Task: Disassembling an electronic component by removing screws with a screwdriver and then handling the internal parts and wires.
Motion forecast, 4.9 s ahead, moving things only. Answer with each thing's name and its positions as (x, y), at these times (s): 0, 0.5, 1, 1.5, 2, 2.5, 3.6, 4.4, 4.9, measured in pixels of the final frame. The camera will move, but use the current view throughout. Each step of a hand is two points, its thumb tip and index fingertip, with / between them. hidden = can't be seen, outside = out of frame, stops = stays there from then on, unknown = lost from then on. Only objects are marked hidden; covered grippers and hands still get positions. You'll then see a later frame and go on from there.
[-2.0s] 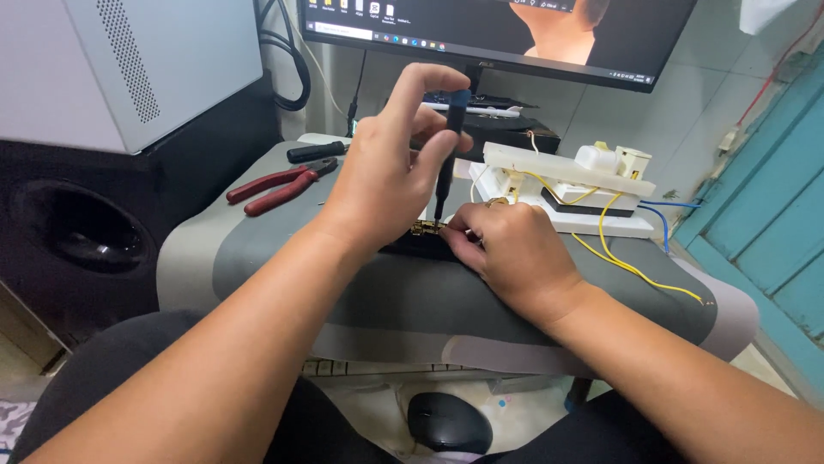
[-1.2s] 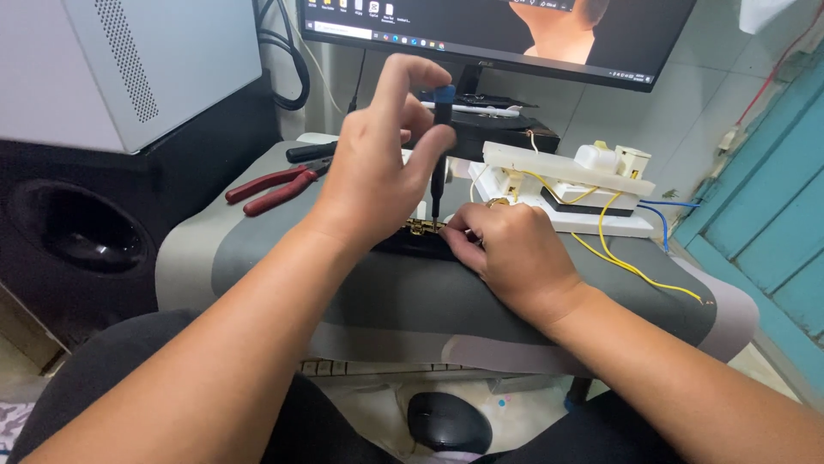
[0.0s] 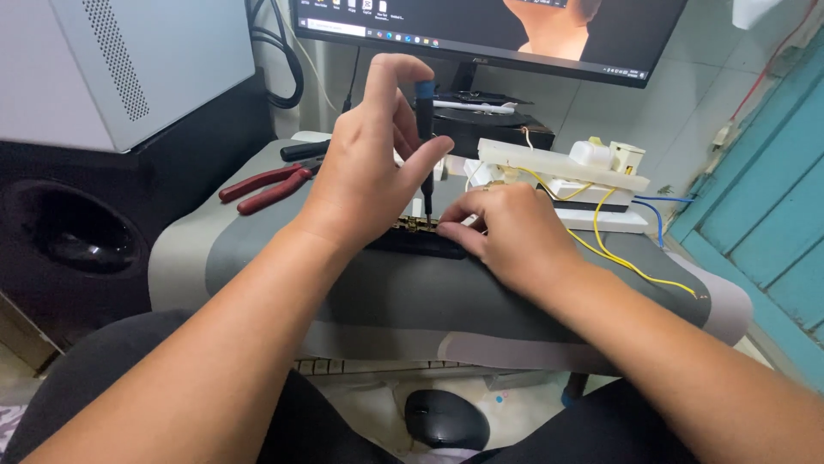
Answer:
black screwdriver with blue cap: (426, 148) (404, 145) (388, 162) (359, 150) (347, 147) (286, 117) (355, 199) (365, 183) (368, 191)
black plastic socket base: (415, 242) (415, 242) (415, 242) (415, 242) (415, 242) (415, 242) (416, 240) (434, 231) (432, 234)
brass contact strips: (415, 224) (415, 224) (415, 224) (415, 224) (415, 224) (415, 224) (427, 225) (436, 218) (439, 220)
left hand: (440, 146)/(425, 85) (419, 130)/(383, 73) (399, 139)/(374, 98) (365, 120)/(337, 87) (347, 116)/(316, 88) (272, 83)/(235, 62) (408, 227)/(395, 214) (406, 233)/(401, 202) (402, 228)/(396, 215)
right hand: (442, 231)/(445, 229) (434, 225)/(442, 230) (437, 225)/(446, 237) (441, 224)/(431, 233) (453, 229)/(443, 235) (423, 194)/(416, 198) (441, 267)/(451, 204) (469, 254)/(477, 187) (472, 247)/(480, 185)

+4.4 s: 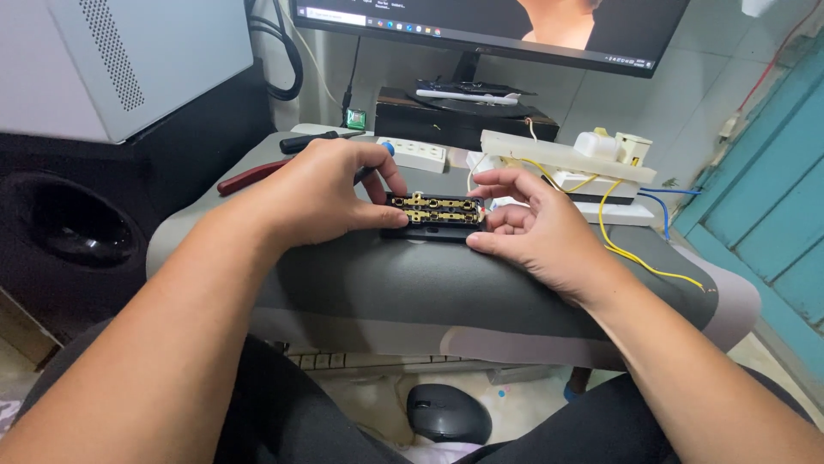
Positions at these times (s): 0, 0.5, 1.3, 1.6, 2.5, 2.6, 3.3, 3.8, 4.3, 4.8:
black screwdriver with blue cap: (363, 174) (366, 183) (371, 184) (372, 185) (335, 151) (321, 140) (309, 136) (402, 163) (404, 184) (406, 206)
brass contact strips: (435, 209) (438, 210) (440, 211) (440, 204) (427, 137) (410, 134) (396, 128) (418, 190) (444, 226) (459, 193)
left hand: (405, 225)/(400, 194) (401, 221)/(395, 207) (407, 223)/(402, 211) (406, 220)/(403, 207) (369, 160)/(370, 161) (359, 148)/(359, 150) (348, 137)/(348, 145) (418, 175)/(421, 196) (474, 224)/(461, 241) (463, 230)/(456, 225)
right hand: (469, 247)/(478, 179) (473, 240)/(481, 176) (467, 238)/(469, 196) (472, 216)/(473, 202) (457, 126)/(453, 142) (436, 117)/(436, 128) (420, 100)/(427, 114) (468, 156)/(452, 181) (479, 171)/(473, 200) (475, 212)/(478, 194)

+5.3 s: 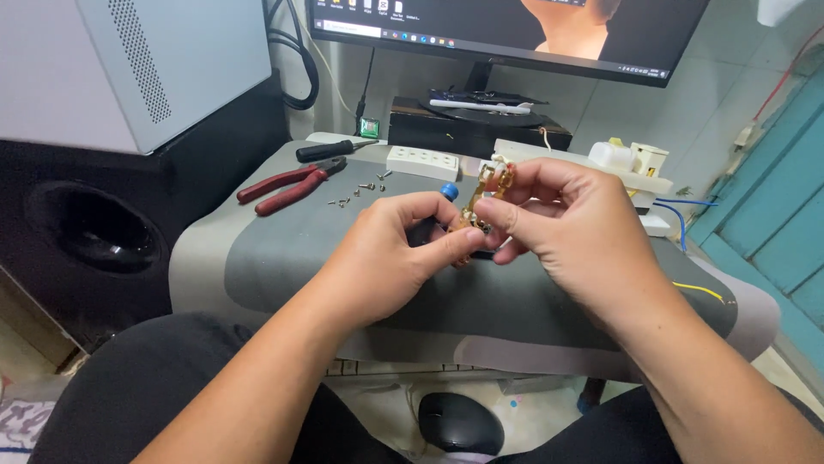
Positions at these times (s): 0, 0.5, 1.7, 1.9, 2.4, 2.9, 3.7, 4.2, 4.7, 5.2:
black screwdriver with blue cap: (422, 228) (410, 207) (321, 134) (325, 134) (329, 136) (308, 129) (319, 166) (327, 167) (343, 178) (396, 144)
black plastic socket base: (479, 253) (479, 253) (479, 253) (479, 253) (479, 253) (433, 234) (403, 141) (412, 150) stops
brass contact strips: (484, 204) (459, 189) (396, 128) (397, 135) (407, 149) (407, 149) hidden hidden hidden hidden
white perforated board with switches and wires: (583, 164) (583, 164) (583, 164) (583, 164) (583, 164) (583, 164) (583, 164) (570, 173) (618, 90) (523, 132)
loose white wire: (481, 192) (481, 192) (481, 192) (481, 192) (481, 192) (481, 192) (481, 192) (481, 192) (486, 95) (439, 152)
left hand: (480, 236)/(461, 250) (461, 202)/(447, 216) (354, 137)/(365, 140) (357, 138)/(370, 141) (359, 141)/(372, 143) (338, 138)/(354, 139) (353, 145)/(368, 148) (355, 161)/(380, 151) (379, 163)/(392, 169) (459, 175)/(440, 143)
right hand: (477, 208)/(481, 197) (486, 175)/(483, 173) (429, 105)/(427, 115) (430, 124)/(425, 129) (435, 128)/(447, 138) (435, 256)/(433, 210) (427, 142)/(421, 107) (570, 185)/(560, 151) (589, 82)/(608, 45) (564, 30)/(481, 94)

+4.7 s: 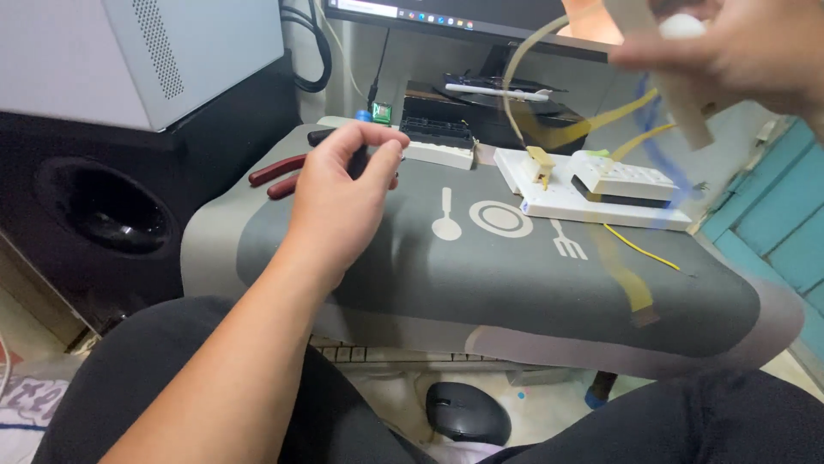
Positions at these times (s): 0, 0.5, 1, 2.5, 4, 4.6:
black screwdriver with blue cap: (358, 160) (413, 125) (430, 148) (269, 117) (284, 123) (285, 125)
white perforated board with switches and wires: (663, 64) (573, 102) (623, 112) (508, 238) stops
loose white wire: (510, 75) (462, 132) (478, 157) (309, 124) (324, 132) (326, 135)
left hand: (396, 144)/(409, 151) (479, 158)/(458, 126) (457, 176)/(450, 201) (293, 76)/(313, 75) (312, 82)/(328, 85) (315, 87)/(332, 91)
right hand: (616, 64)/(637, 25) (598, 4)/(502, 74) (632, 17)/(547, 63) (348, 184)/(349, 181) (408, 176)/(405, 163) (386, 179)/(386, 176)

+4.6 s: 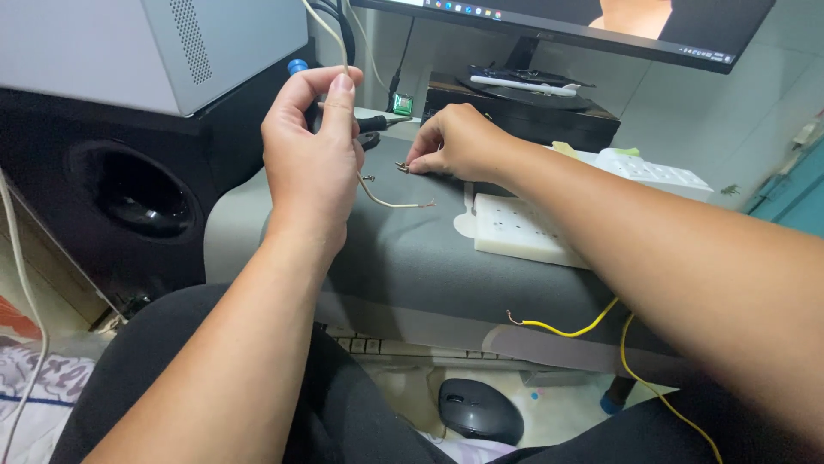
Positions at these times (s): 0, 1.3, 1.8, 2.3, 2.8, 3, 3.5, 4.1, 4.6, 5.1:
black screwdriver with blue cap: (313, 115) (314, 113) (316, 116) (318, 116) (319, 116) (318, 119) (317, 114) (315, 117) (341, 125) (326, 124)
loose white wire: (353, 126) (355, 128) (356, 130) (357, 129) (359, 130) (356, 133) (364, 131) (389, 75) (447, 148) (450, 151)
small metal screw: (417, 155) (417, 155) (416, 153) (414, 152) (378, 152) (381, 154) hidden hidden hidden hidden
left hand: (344, 76)/(361, 81) (348, 76)/(365, 81) (350, 81)/(366, 84) (349, 80)/(368, 87) (352, 82)/(369, 89) (349, 85)/(367, 89) (359, 91)/(350, 81) (353, 62)/(360, 76) (386, 87)/(393, 93) (368, 84)/(376, 90)
right hand: (408, 172)/(408, 170) (437, 150)/(426, 147) (420, 156)/(423, 156) (416, 146)/(419, 151) (380, 152)/(381, 149) (411, 113)/(408, 111) (378, 165)/(376, 206) (413, 121)/(426, 141) (491, 159)/(503, 162) (417, 150)/(410, 148)

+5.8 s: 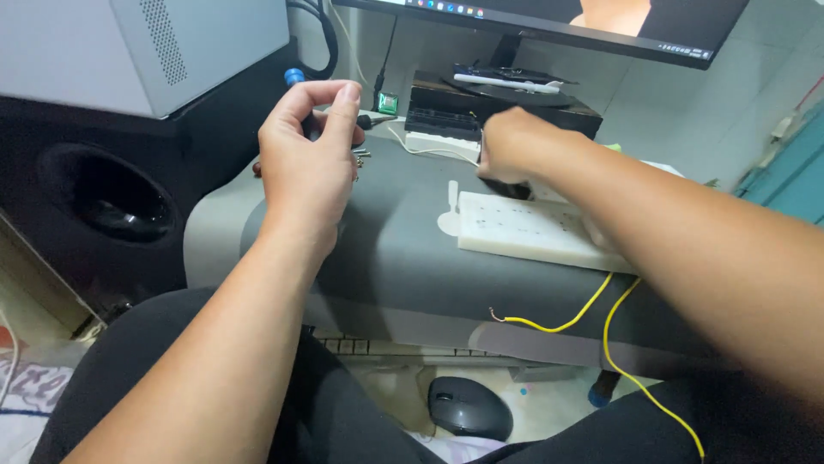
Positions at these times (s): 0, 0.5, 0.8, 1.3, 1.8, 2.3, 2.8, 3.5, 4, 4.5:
black screwdriver with blue cap: (312, 126) (330, 131) (349, 93) (456, 171) (398, 129) (492, 91) (516, 113) (531, 117) stops
white perforated board with switches and wires: (554, 236) (554, 236) (554, 236) (582, 244) (512, 237) (505, 224) (503, 227) stops
loose white wire: (438, 152) (443, 157) (399, 145) stops
left hand: (352, 87)/(361, 95) (366, 107)/(384, 105) (378, 132)/(413, 124) (495, 280)/(496, 172) (402, 162)/(445, 138) (523, 97)/(473, 16) (535, 132)/(531, 22) (531, 130)/(551, 35) (538, 135)/(571, 33) (539, 133)/(558, 36)
right hand: (480, 169)/(495, 176) (495, 165)/(484, 165) (576, 105)/(575, 105) (589, 249)/(629, 188) (512, 246)/(550, 204) (501, 229)/(504, 191) (504, 231)/(509, 192) stops

